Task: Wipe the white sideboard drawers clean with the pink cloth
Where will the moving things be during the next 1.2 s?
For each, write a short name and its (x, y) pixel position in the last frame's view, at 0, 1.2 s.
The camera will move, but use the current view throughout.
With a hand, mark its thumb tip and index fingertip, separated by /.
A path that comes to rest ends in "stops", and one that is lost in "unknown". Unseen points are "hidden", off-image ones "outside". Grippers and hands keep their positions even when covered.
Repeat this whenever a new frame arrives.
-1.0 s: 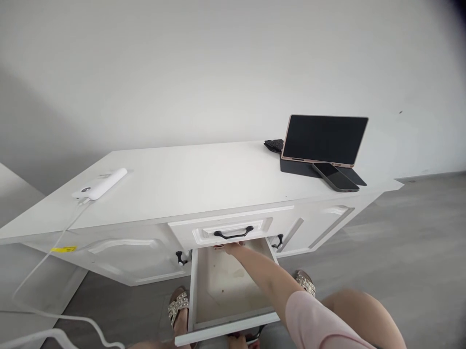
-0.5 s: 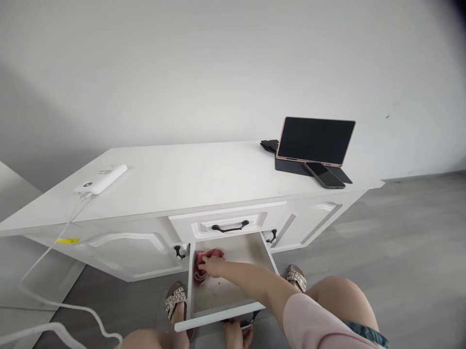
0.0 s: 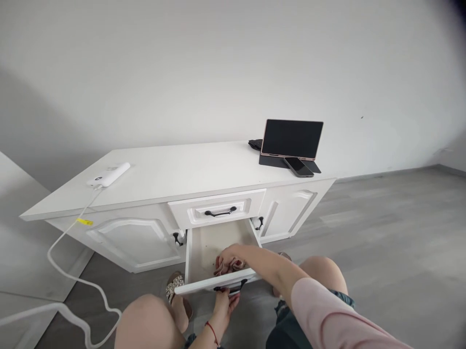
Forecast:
white lower drawer with black handle: (221, 275) (223, 261)
left hand: (230, 287)/(226, 284) (224, 276)/(223, 274)
right hand: (223, 273)/(219, 271) (234, 274)/(232, 273)

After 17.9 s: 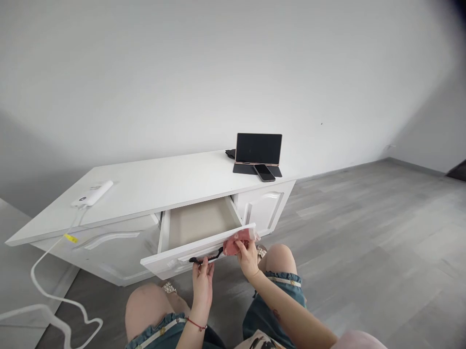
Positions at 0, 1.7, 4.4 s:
pink cloth: (238, 242) (193, 247) (221, 259)
right hand: (241, 246)/(236, 239) (186, 267)/(182, 262) (212, 256)/(213, 260)

